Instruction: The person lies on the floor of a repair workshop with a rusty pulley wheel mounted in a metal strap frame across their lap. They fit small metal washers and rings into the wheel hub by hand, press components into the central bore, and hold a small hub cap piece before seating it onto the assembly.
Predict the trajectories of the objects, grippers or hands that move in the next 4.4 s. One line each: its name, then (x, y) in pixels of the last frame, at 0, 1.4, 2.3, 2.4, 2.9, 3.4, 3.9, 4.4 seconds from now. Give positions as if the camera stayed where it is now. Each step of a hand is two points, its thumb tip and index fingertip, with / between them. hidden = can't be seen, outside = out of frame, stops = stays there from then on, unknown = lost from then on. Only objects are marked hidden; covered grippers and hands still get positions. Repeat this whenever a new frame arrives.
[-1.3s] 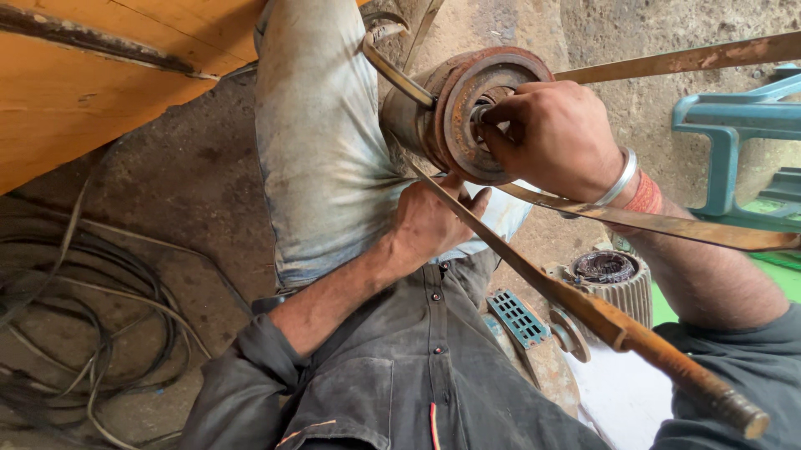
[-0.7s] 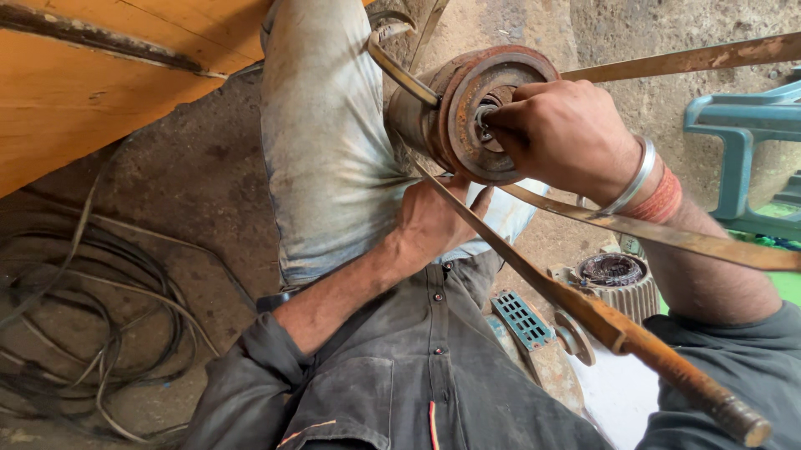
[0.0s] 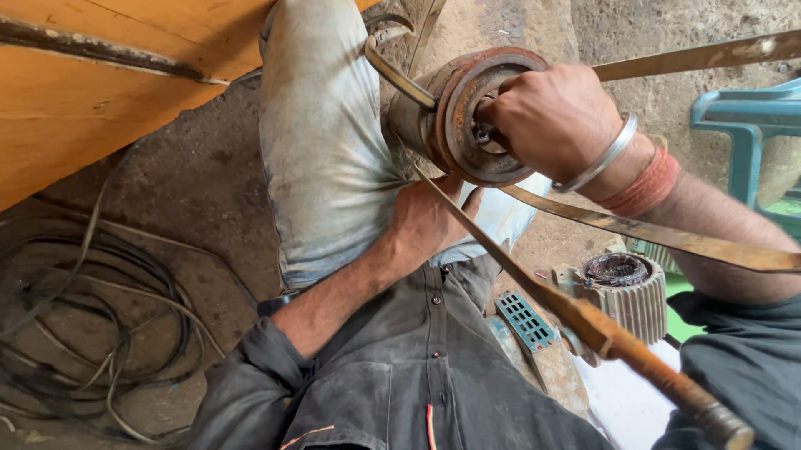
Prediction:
left hand: (508, 176)/(482, 151) (503, 171)/(476, 162) (497, 164)/(474, 162) (501, 167)/(477, 154) (502, 174)/(480, 149) (508, 168)/(481, 167) (505, 174)/(470, 187) (507, 169)/(480, 179)
right hand: (509, 118)/(504, 119) (491, 131)/(507, 119) (500, 131)/(497, 117) (497, 133)/(494, 122) (509, 111)/(505, 108) (510, 110)/(503, 111) (502, 107)/(496, 103) (503, 123)/(496, 119)

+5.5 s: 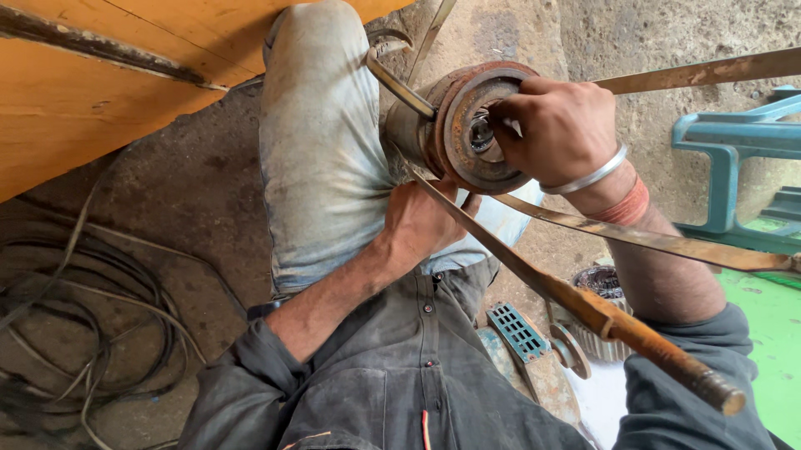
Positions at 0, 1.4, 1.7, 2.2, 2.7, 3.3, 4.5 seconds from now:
left hand: (500, 180)/(465, 181) (501, 183)/(470, 167) (498, 181)/(466, 178) (494, 177)/(471, 191) (485, 191)/(457, 200) (476, 200)/(443, 192) (477, 200)/(444, 192)
right hand: (492, 124)/(494, 117) (493, 147)/(482, 131) (491, 153)/(482, 135) (491, 147)/(477, 137) (484, 152)/(481, 135) (467, 142)/(461, 128) (474, 127)/(474, 119)

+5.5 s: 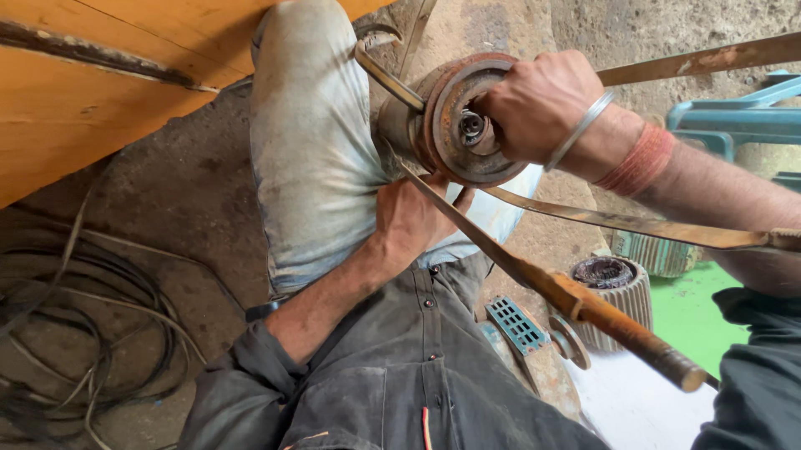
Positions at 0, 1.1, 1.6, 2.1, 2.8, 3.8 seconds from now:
right hand: (507, 123)/(512, 119) (490, 140)/(488, 132) (485, 123)/(501, 114) (486, 122)/(490, 119) (485, 119)/(495, 117) (461, 117)/(480, 113)

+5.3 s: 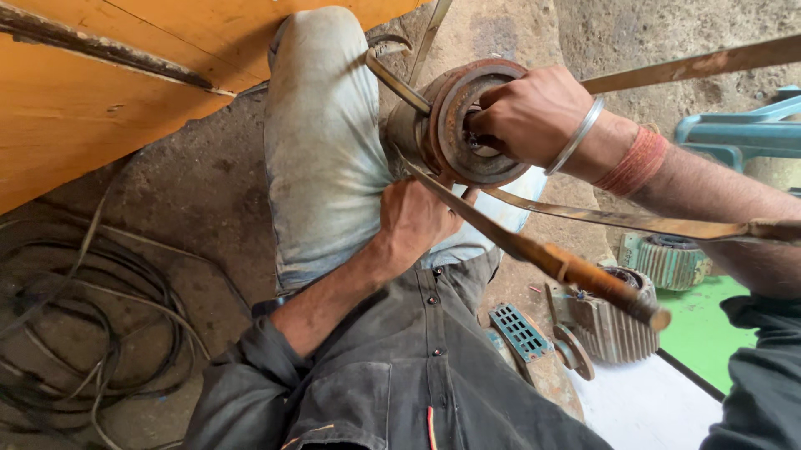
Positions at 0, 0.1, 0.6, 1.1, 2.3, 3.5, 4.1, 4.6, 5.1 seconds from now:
left hand: (485, 186)/(456, 171) (485, 187)/(453, 168) (488, 187)/(452, 185) (489, 184)/(454, 175) (487, 184)/(458, 173) (494, 183)/(461, 164) (495, 172)/(454, 166) (485, 176)/(449, 169) (481, 177)/(452, 180)
right hand: (475, 138)/(478, 129) (473, 145)/(473, 129) (479, 135)/(473, 132) (472, 147)/(476, 123) (476, 130)/(475, 135) (478, 140)/(472, 118) (490, 132)/(485, 119) (476, 134)/(477, 105) (474, 121)/(479, 113)

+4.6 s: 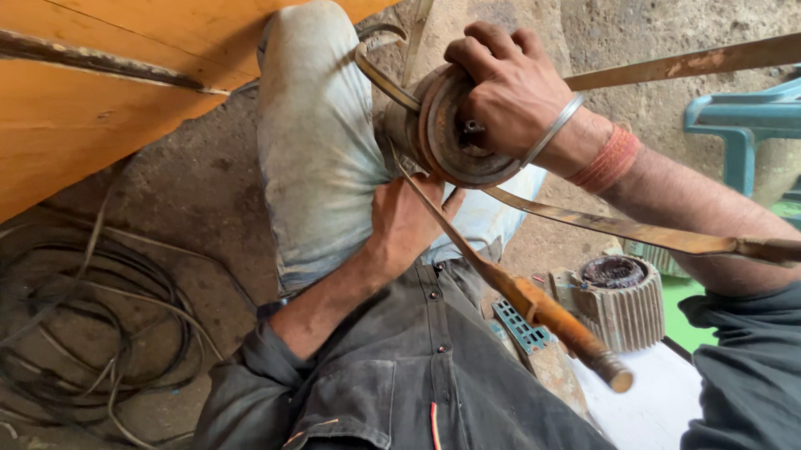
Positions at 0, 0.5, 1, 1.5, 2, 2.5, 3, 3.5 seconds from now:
left hand: (483, 171)/(446, 164) (478, 171)/(449, 175) (460, 179)/(441, 195) (467, 177)/(462, 162) (463, 182)/(439, 203) (461, 180)/(463, 159) (457, 187)/(457, 186) (449, 192)/(448, 202)
right hand: (473, 127)/(472, 97) (470, 113)/(475, 105) (491, 120)/(484, 108) (529, 164)/(484, 126) (527, 156)/(473, 133) (478, 99)/(480, 53) (447, 58)/(440, 29) (453, 64)/(443, 38)

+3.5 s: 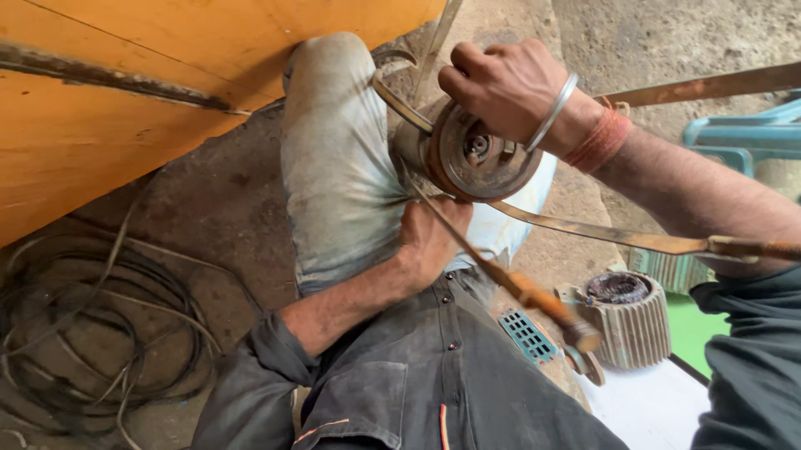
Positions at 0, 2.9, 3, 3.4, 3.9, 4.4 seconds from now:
thick brass washer: hidden hidden hidden (393, 226) (467, 239) (547, 138)
right hand: (459, 92)/(450, 70) outside outside (571, 151)/(580, 136) (471, 230)/(467, 208) (554, 141)/(563, 120)

